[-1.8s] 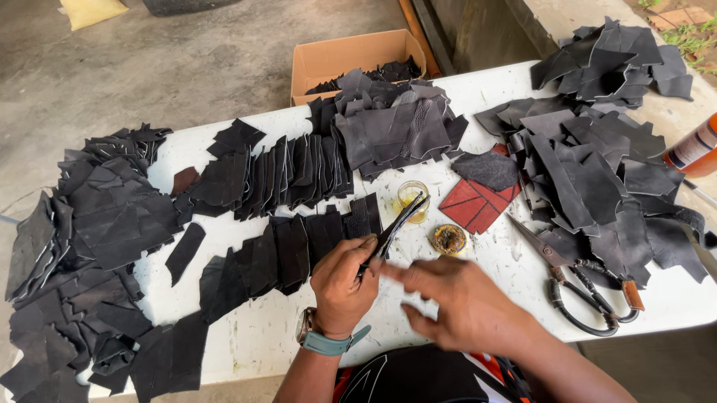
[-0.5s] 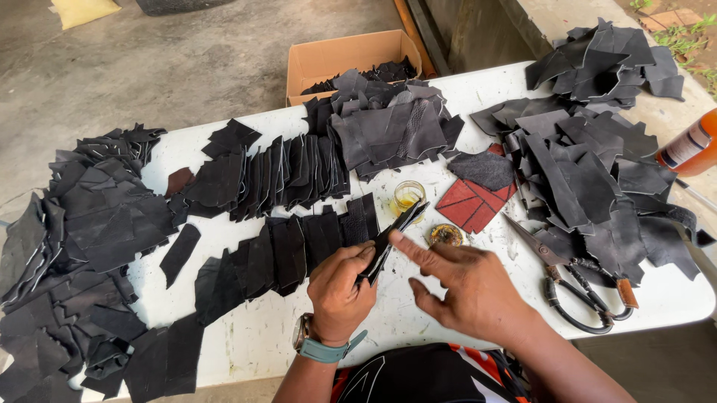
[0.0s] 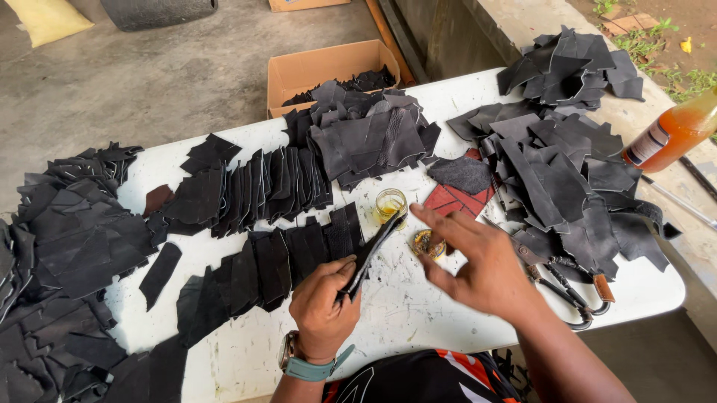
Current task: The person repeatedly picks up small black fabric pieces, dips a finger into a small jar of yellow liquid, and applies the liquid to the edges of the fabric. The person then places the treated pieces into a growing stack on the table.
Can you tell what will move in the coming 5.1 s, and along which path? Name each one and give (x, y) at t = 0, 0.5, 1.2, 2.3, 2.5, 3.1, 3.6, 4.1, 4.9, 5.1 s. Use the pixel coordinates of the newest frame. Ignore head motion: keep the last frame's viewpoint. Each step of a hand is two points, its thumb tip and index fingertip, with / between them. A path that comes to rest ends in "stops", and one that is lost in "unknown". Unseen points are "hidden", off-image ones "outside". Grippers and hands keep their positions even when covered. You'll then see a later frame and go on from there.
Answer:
bunch of black fabric pieces: (367, 254) (364, 257) (362, 255) (347, 253) (349, 253) (348, 253) (349, 253) (355, 253) (356, 253) (353, 259)
left hand: (357, 265)/(346, 272) (355, 268)/(342, 274) (354, 266)/(339, 273) (340, 261)/(326, 270) (341, 265)/(327, 272) (343, 265)/(329, 272) (343, 261)/(331, 268) (346, 266)/(336, 270) stops
right hand: (421, 260)/(418, 195) (437, 399)/(425, 261) (403, 304)/(400, 221) (409, 226)/(401, 211) (407, 222)/(402, 213) (419, 218)/(389, 211) (421, 269)/(392, 217) (405, 277)/(369, 244) (408, 280)/(365, 240) (410, 276)/(378, 231)

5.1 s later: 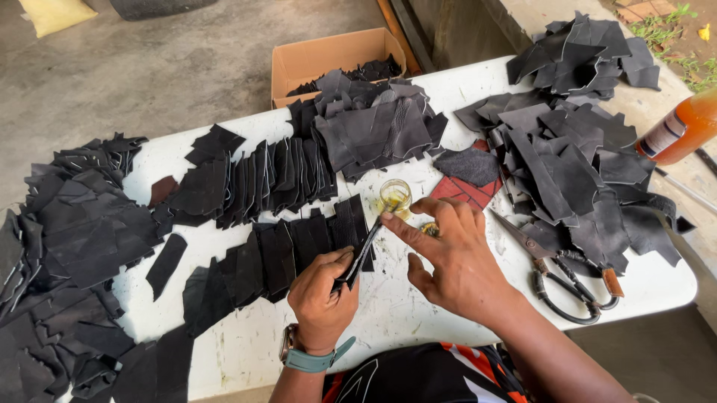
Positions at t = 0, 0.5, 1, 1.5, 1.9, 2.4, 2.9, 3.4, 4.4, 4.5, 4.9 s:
bunch of black fabric pieces: (360, 252) (366, 245) (270, 263) (196, 332) (203, 302) (210, 290) stops
small glass jar of yellow liquid: (394, 200) (394, 200) (394, 200) (394, 200) (394, 200) (391, 218) (414, 284) (404, 237) (447, 222) (469, 172) (458, 120)
stained yellow jar lid: (429, 233) (429, 233) (429, 233) (423, 254) (379, 196) (390, 203) (427, 250) (420, 214) (456, 206) (479, 159) (460, 109)
left hand: (356, 261)/(346, 264) (358, 261)/(347, 261) (257, 268)/(244, 257) (189, 330)/(189, 300) (203, 294)/(203, 262) (338, 260)/(317, 230) (390, 272)/(433, 251) (430, 256)/(394, 232) (435, 264)/(418, 225) (453, 305)/(440, 266) outside
right hand: (417, 269)/(385, 223) (398, 310)/(358, 279) (432, 254)/(447, 178) (437, 267)/(436, 207) (395, 212)/(403, 151) (392, 224)/(393, 164) (449, 268)/(427, 202) (425, 248)/(423, 211) (460, 230)/(499, 158) (476, 181)/(532, 127) (448, 122)/(496, 83)

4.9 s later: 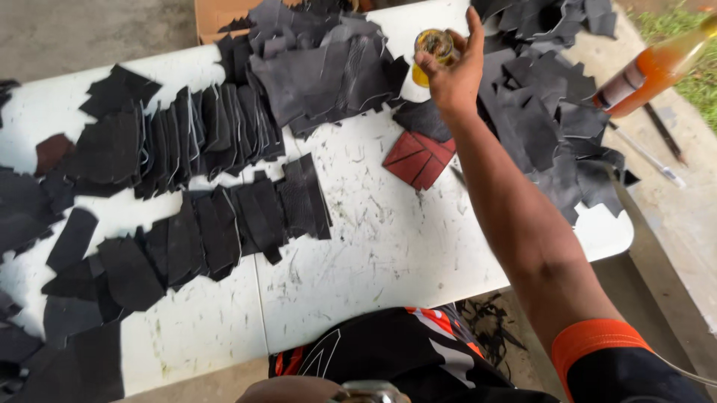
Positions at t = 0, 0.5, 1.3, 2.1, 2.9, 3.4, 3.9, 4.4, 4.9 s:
small glass jar of yellow liquid: (429, 60) (432, 72) (496, 32) stops
stained yellow jar lid: (434, 46) (437, 56) (505, 11) stops
left hand: outside/(487, 391) (461, 376)/(430, 368) (336, 151)/(363, 109) (351, 141)/(308, 104) (267, 128)/(276, 57) (327, 112)/(279, 66) (396, 188)/(402, 103) (351, 135)/(339, 96) (267, 168)/(326, 88)
right hand: (417, 63)/(471, 17) (424, 62)/(494, 14) (360, 222)/(359, 218) (369, 239)/(350, 193) (390, 279)/(354, 179) (348, 263)/(323, 187) (379, 201)/(377, 190) (395, 217)/(383, 168) (382, 264)/(350, 163)

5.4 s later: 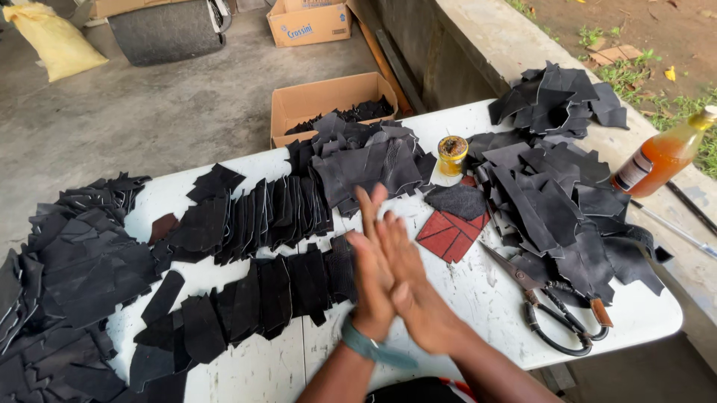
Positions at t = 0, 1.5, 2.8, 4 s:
left hand: (351, 244)/(361, 195) (328, 214)/(359, 166) (388, 220)/(360, 188) (372, 230)/(391, 197)
right hand: (399, 289)/(386, 222) (387, 261)/(382, 267) (399, 317)/(389, 267) (412, 277)/(409, 227)

